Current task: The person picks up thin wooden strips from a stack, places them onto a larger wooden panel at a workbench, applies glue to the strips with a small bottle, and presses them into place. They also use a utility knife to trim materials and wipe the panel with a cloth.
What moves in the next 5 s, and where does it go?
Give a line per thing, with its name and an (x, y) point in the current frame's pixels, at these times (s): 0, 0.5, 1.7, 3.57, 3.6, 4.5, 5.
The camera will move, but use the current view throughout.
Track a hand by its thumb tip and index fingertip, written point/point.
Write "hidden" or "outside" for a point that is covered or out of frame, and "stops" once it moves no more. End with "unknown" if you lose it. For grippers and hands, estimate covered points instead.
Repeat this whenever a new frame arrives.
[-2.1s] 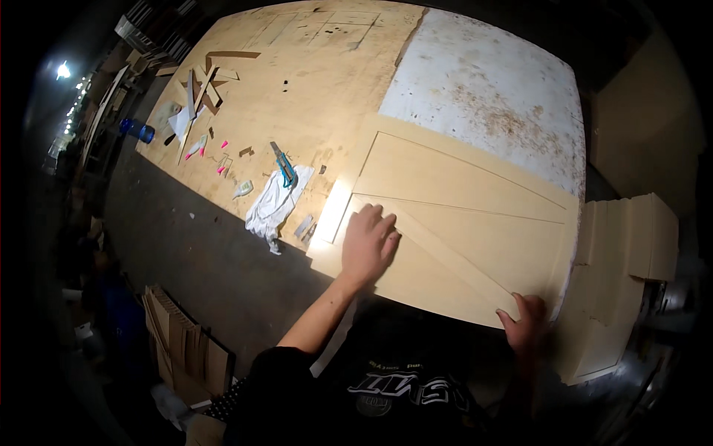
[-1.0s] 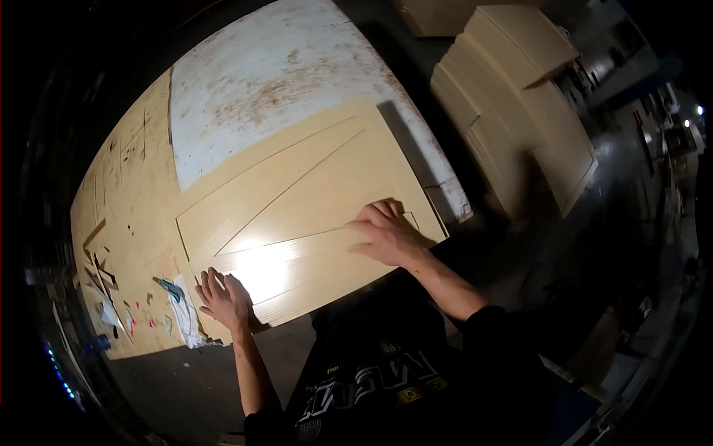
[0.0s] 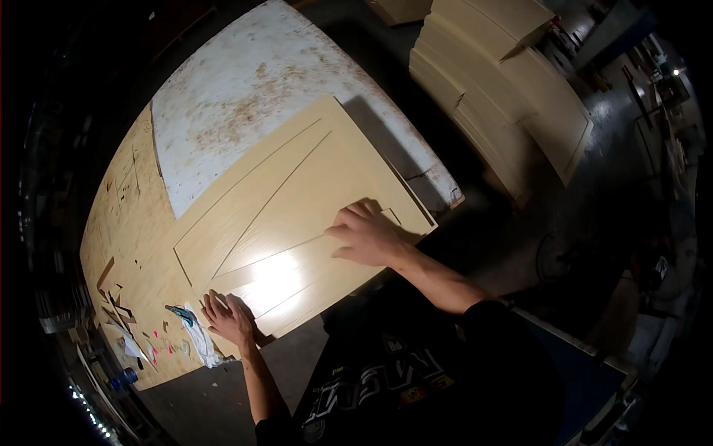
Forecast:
thin pointed wooden strip: (287, 258) (285, 257) (290, 274) (256, 271) stops
large framed wooden panel: (287, 219) (287, 219) (283, 226) (250, 240) (251, 241) (254, 243) (281, 236)
left hand: (228, 296)/(212, 289) (231, 297)/(212, 290) (235, 296)/(213, 293) (211, 293)/(199, 275) (212, 293)/(200, 276) stops
right hand: (339, 252)/(332, 233) (338, 252)/(332, 231) (392, 199)/(405, 161) (221, 289)/(203, 272) (221, 289)/(204, 272) (275, 237)/(263, 216) (366, 184)/(367, 158)

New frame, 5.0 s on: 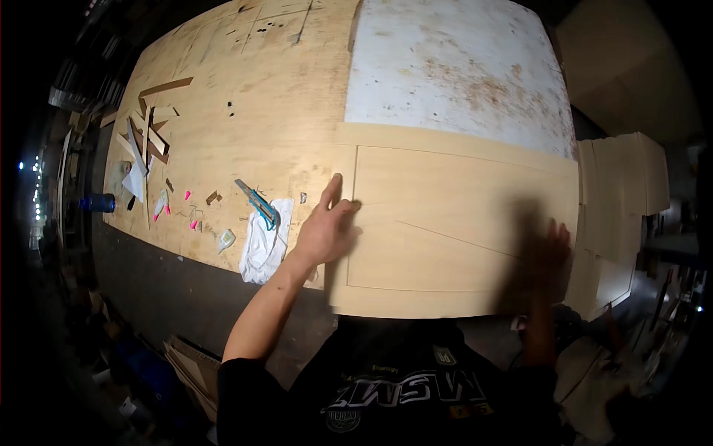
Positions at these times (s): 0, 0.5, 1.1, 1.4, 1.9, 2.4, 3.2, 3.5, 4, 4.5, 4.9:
thin pointed wooden strip: (455, 248) (455, 248) (455, 248) (455, 248) (455, 248) (455, 248) (454, 257) (456, 252) (444, 238) (442, 232) (417, 237)
large framed wooden panel: (455, 221) (454, 206) (459, 209) (458, 212) (460, 212) (460, 209) (455, 200) stops
left hand: (358, 231)/(355, 207) (356, 229)/(339, 196) (352, 236)/(327, 204) (352, 239)/(325, 206) (350, 238)/(324, 207) (349, 236)/(324, 206) (358, 237)/(349, 214) (408, 245)/(411, 221) (387, 246)/(384, 223) (370, 252)/(363, 230) (372, 247)/(377, 234)
right hand: (535, 233)/(553, 218) (453, 233)/(466, 200) (369, 227)/(364, 204) (369, 230)/(365, 208) (366, 230)/(370, 212) (362, 230)/(368, 209) (425, 244)/(429, 222) (423, 245)/(427, 223) (473, 253)/(480, 230) (478, 274)/(466, 276) (464, 278)/(452, 285)

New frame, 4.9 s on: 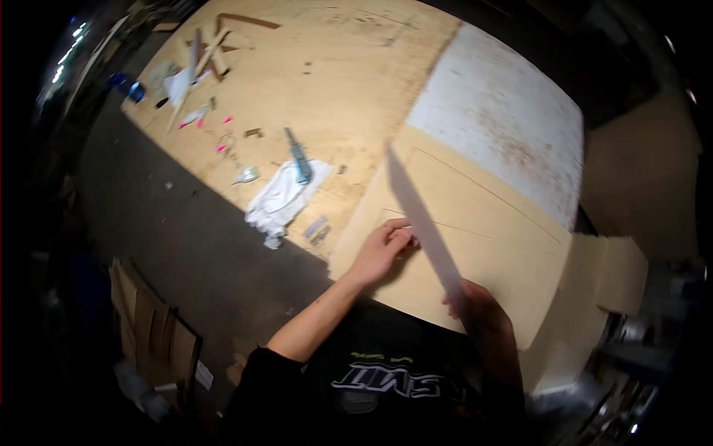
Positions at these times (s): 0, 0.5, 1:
thin pointed wooden strip: (432, 243) (462, 223) (480, 235)
left hand: (402, 228)/(407, 221) (254, 173)/(259, 190) (263, 162)/(258, 168)
right hand: (465, 286)/(450, 292) (485, 269)/(458, 285) (493, 274)/(465, 285)

